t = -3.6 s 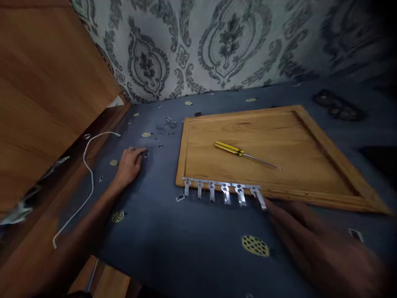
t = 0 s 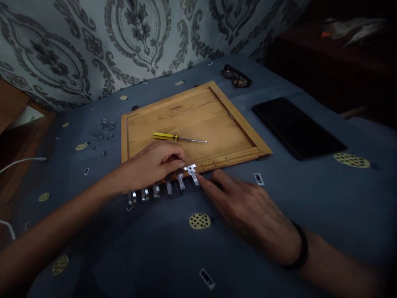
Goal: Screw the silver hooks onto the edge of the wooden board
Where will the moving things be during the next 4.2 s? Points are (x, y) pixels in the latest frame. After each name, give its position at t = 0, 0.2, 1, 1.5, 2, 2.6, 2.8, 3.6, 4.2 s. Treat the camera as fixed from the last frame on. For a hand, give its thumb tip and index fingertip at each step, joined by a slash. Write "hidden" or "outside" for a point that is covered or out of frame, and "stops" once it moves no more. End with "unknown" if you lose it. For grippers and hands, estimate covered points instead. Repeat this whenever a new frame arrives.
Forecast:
left hand: (184, 162)/(181, 170) (184, 162)/(181, 169) (189, 164)/(184, 170) (191, 166)/(184, 169) (190, 162)/(186, 168) (195, 187)/(187, 172) (196, 185)/(187, 171) (197, 185)/(187, 177) (198, 187)/(185, 176)
right hand: (217, 186)/(195, 176) (218, 185)/(196, 176) (217, 183)/(197, 176) (216, 185)/(198, 178) (213, 185)/(195, 176) (210, 186)/(195, 175) (212, 186)/(195, 176) (212, 188)/(194, 176) (170, 138)/(168, 131)

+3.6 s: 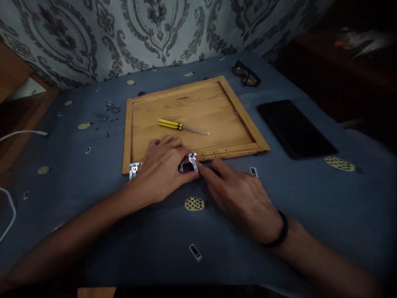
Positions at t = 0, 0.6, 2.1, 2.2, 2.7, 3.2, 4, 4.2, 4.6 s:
yellow and black screwdriver: (181, 127) (173, 124) (224, 119) (223, 119) (211, 129) (208, 134) (201, 128) (208, 125) (207, 127)
right hand: (211, 175)/(195, 164) (175, 125)/(173, 119) (212, 121)/(230, 120) (211, 121)/(229, 120) (194, 138)/(198, 121) (183, 144)/(197, 137) (188, 132)/(192, 120) (195, 128)/(199, 120) (194, 129)/(199, 123)

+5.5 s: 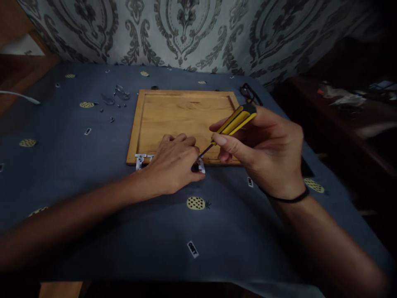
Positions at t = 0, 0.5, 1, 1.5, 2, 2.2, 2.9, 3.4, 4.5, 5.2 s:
yellow and black screwdriver: (226, 131) (241, 124) (236, 128) (230, 128) (230, 130) (232, 135) (236, 132) (231, 132) (239, 131) (231, 137)
right hand: (206, 140)/(221, 134) (233, 123)/(236, 117) (225, 126)/(229, 124) (229, 127)/(223, 116) (224, 131)/(226, 124) (217, 138)/(231, 139) (223, 128)/(239, 135) (223, 136)/(226, 129) (226, 130)/(240, 129) (219, 136)/(227, 137)

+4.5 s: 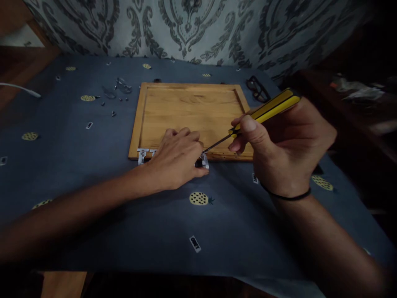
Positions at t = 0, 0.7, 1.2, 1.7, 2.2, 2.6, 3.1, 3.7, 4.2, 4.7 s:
yellow and black screwdriver: (249, 123) (240, 129) (237, 127) (245, 123) (240, 125) (237, 128) (259, 120) (245, 126) (242, 129) (237, 129)
right hand: (235, 122)/(250, 121) (226, 128)/(235, 130) (222, 132)/(236, 130) (229, 125)/(250, 128) (225, 129)/(243, 131) (224, 131)/(227, 128) (246, 115)/(253, 125) (223, 129)/(236, 131) (220, 137)/(230, 134) (226, 135)/(224, 131)

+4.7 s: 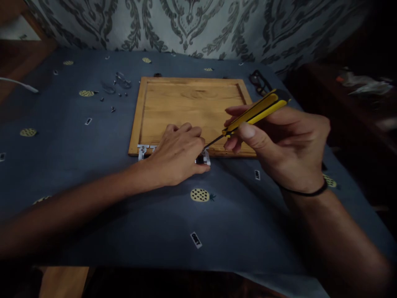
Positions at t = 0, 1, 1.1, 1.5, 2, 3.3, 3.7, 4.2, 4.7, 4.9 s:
yellow and black screwdriver: (243, 122) (249, 120) (249, 120) (247, 121) (251, 125) (247, 125) (267, 117) (252, 123) (250, 125) (247, 129)
right hand: (231, 128)/(228, 124) (234, 117)/(239, 129) (233, 120)/(240, 127) (236, 124)/(232, 110) (224, 126)/(234, 125) (232, 126)/(234, 128) (268, 107)/(257, 118) (244, 115)/(242, 126) (238, 121)/(237, 108) (233, 133)/(229, 124)

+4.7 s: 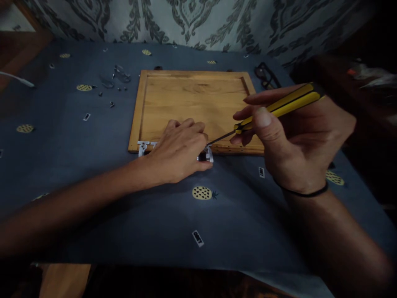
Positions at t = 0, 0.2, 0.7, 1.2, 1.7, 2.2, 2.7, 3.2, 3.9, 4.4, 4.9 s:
yellow and black screwdriver: (259, 118) (256, 123) (261, 119) (265, 116) (262, 117) (262, 115) (260, 115) (260, 119) (257, 117) (265, 112) (257, 114)
right hand: (246, 114)/(245, 100) (239, 127)/(235, 117) (235, 116)/(245, 128) (255, 107)/(243, 117) (244, 113)/(243, 125) (247, 112)/(242, 122) (246, 112)/(240, 113) (232, 115)/(241, 124) (230, 121)/(247, 127) (247, 110)/(254, 119) (237, 116)/(242, 111)

